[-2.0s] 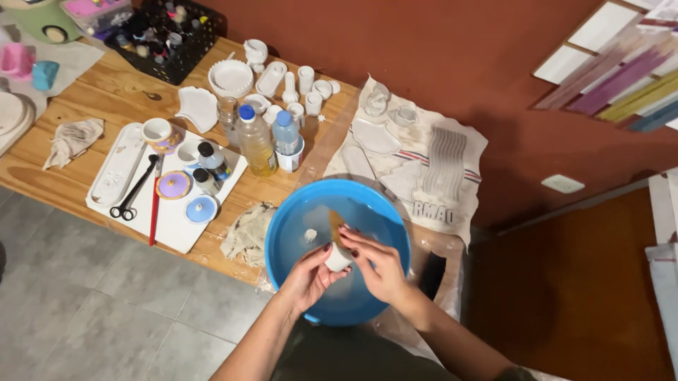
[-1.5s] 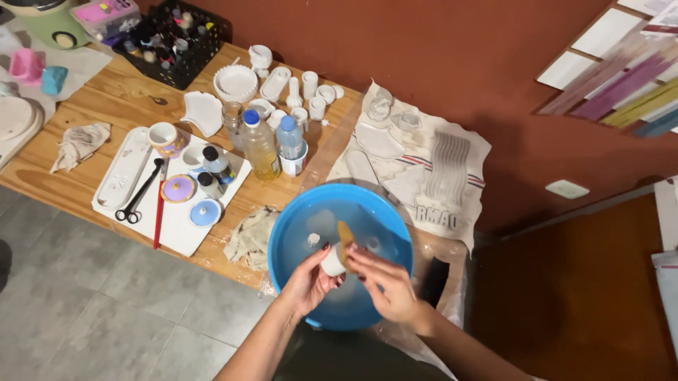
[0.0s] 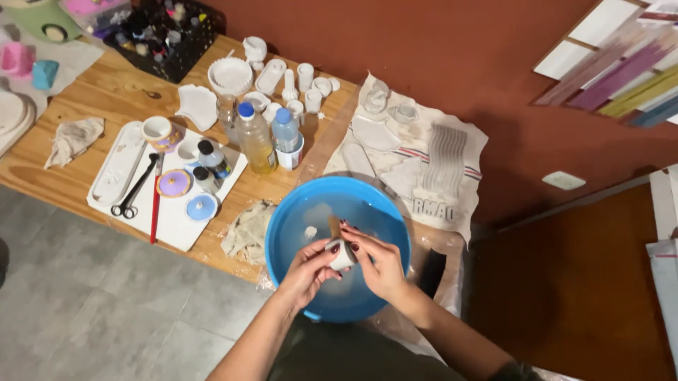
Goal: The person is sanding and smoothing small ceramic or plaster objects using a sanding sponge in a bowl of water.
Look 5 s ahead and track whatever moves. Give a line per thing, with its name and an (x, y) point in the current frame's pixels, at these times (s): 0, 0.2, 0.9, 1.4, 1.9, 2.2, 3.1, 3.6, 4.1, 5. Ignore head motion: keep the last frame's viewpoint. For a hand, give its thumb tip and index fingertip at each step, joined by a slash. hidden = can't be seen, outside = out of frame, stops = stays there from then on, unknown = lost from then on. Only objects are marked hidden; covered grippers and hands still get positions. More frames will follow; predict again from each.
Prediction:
small white cylindrical plaster cup: (340, 255) (341, 254) (338, 248) (343, 254) (334, 234) (344, 244) (337, 247) (344, 241) (349, 245) (419, 182)
black and tan sandpaper piece: (336, 230) (337, 229) (339, 224) (354, 253) (432, 248) (426, 264) (429, 255) stops
left hand: (333, 253)/(343, 244) (336, 256)/(343, 241) (344, 266)/(340, 236) (347, 270)/(341, 241) (325, 244)/(332, 223) (345, 254)/(342, 234) (329, 238)/(342, 235) (335, 234)/(347, 238) (338, 242)/(338, 236) (320, 264)/(324, 263)
right hand: (360, 254)/(344, 240) (360, 253)/(345, 238) (358, 247)/(348, 233) (363, 253)/(357, 246) (452, 252)/(452, 252) (440, 263)/(448, 255) (341, 252)/(333, 228) (341, 253)/(340, 224) (344, 247)/(345, 243) (409, 196)/(409, 174)

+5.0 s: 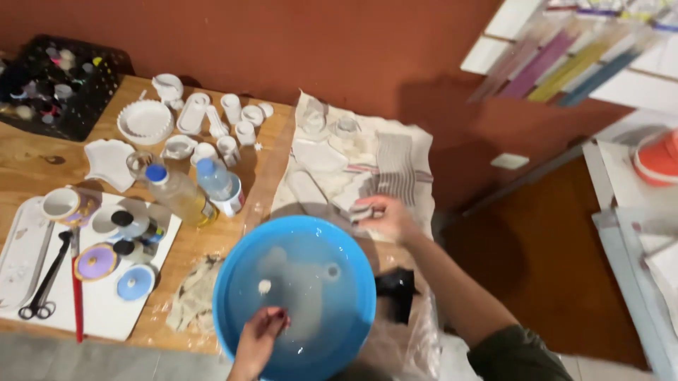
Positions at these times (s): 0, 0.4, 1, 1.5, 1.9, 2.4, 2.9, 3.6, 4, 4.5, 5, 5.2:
small white cylindrical plaster cup: (362, 214) (357, 147) (349, 146) stops
black and tan sandpaper piece: (395, 283) (395, 283) (395, 283) (395, 283) (395, 283) (395, 283) (379, 284) (306, 295) (301, 293) (301, 283) (298, 288) (297, 280)
small round ribbed white vase: (332, 272) (332, 272) (332, 272) (319, 272) (308, 273) (289, 300) (294, 305) (287, 290) (285, 293) (287, 284) stops
left hand: (279, 314)/(285, 311) (263, 342)/(265, 335) (263, 337)/(263, 330) (266, 325)/(266, 319) (275, 310)/(280, 301) (280, 293)/(288, 283) (284, 301)/(294, 288) (296, 306)/(283, 283) (294, 305)/(278, 282) (293, 300)/(280, 278) stops
right hand: (358, 224)/(354, 199) (351, 159)/(364, 133) (363, 160)/(357, 136) (319, 266)/(313, 259) (317, 289)/(305, 263) (313, 314)/(308, 285) (382, 283)/(379, 270) (312, 286)/(305, 274) (308, 284)/(297, 278) (306, 284)/(296, 277) (306, 289)/(299, 276) (307, 291)/(300, 276)

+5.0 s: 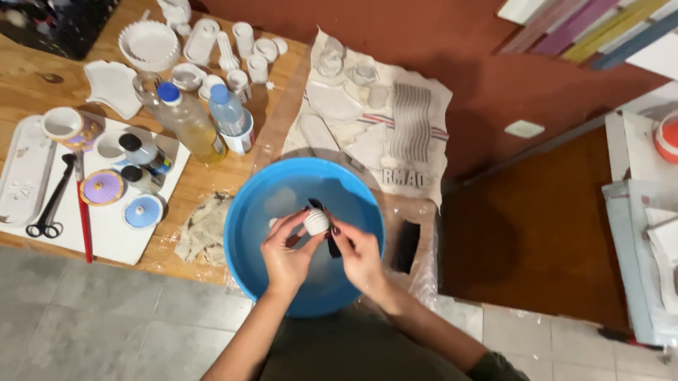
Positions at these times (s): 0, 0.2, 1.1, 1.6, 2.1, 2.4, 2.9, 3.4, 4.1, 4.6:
black and tan sandpaper piece: (327, 228) (326, 220) (332, 217) (315, 211) (312, 212) (311, 208) (313, 215) (314, 218) (308, 211) (309, 211)
left hand: (325, 234)/(312, 212) (324, 235)/(311, 214) (313, 232)/(309, 209) (313, 235)/(307, 212) (313, 232)/(309, 214) (314, 232)/(311, 216) (313, 231)/(309, 214) (314, 229)/(310, 214) (307, 227)/(305, 212) (309, 232)/(309, 216)
right hand: (335, 229)/(329, 216) (335, 231)/(329, 216) (338, 223)/(333, 210) (327, 230)/(317, 210) (328, 230)/(317, 210) (330, 231)/(319, 212) (331, 233)/(320, 213) (332, 234)/(321, 214) (329, 234)/(316, 215) (329, 227)/(315, 212)

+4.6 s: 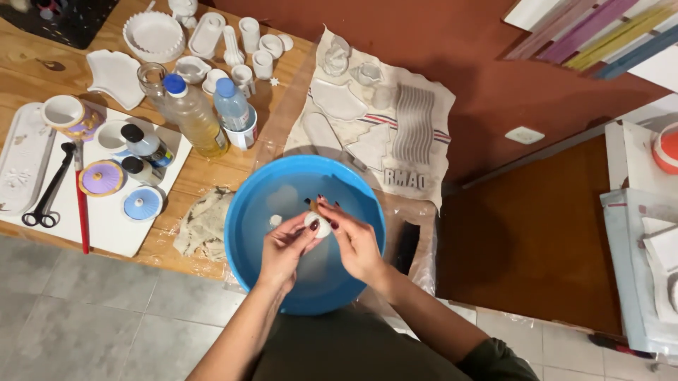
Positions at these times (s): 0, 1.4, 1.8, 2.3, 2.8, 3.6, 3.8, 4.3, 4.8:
black and tan sandpaper piece: (315, 206) (336, 248) (338, 250) (339, 241) (336, 224) (351, 217) (349, 216) (334, 210) (323, 216)
left hand: (313, 228)/(313, 212) (322, 234)/(313, 210) (320, 233)/(314, 213) (328, 236)/(320, 215) (327, 235)/(317, 212) (307, 229)/(304, 205) (298, 220)/(310, 205) (308, 225)/(315, 204) (306, 224)/(317, 211)
right hand: (334, 223)/(321, 207) (338, 224)/(326, 224) (341, 223)/(327, 228) (341, 218)/(328, 219) (339, 219)/(327, 204) (358, 215)/(348, 209) (366, 208)/(352, 204) (346, 217)/(336, 203) (344, 230)/(327, 218)

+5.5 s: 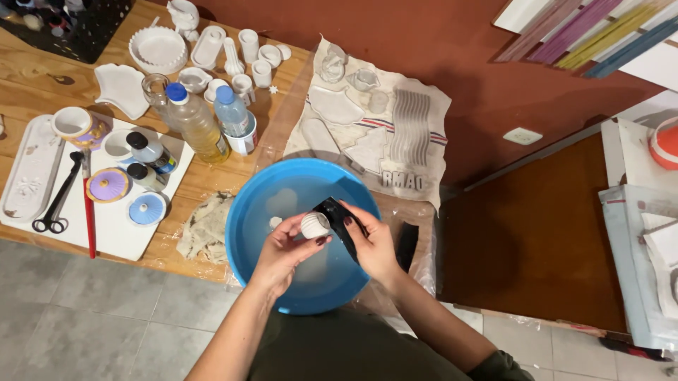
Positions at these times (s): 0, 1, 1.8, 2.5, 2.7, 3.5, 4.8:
black and tan sandpaper piece: (339, 222) (322, 219) (320, 220) (318, 219) (323, 225) (349, 216) (333, 239)
right hand: (347, 220)/(338, 206) (335, 231)/(323, 216) (339, 234)/(323, 218) (342, 235)/(326, 219) (342, 240)/(327, 224) (362, 225)/(353, 208) (341, 222)/(331, 216)

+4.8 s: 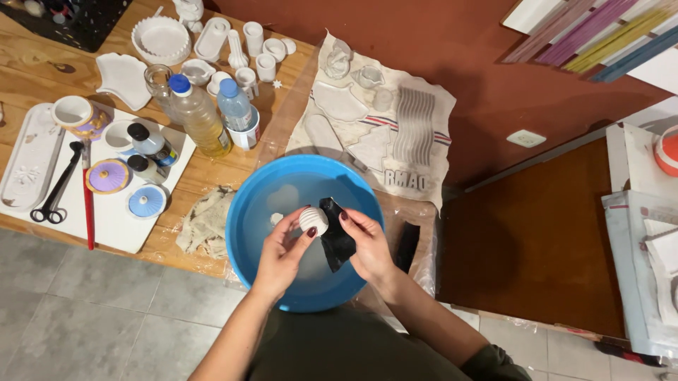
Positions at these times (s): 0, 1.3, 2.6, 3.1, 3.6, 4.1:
black and tan sandpaper piece: (336, 235) (314, 212) (316, 213) (321, 213) (331, 220) (329, 219)
right hand: (345, 217)/(335, 212) (341, 230)/(321, 218) (345, 228)/(325, 214) (343, 228)/(326, 213) (344, 226)/(329, 212) (345, 233)/(331, 215)

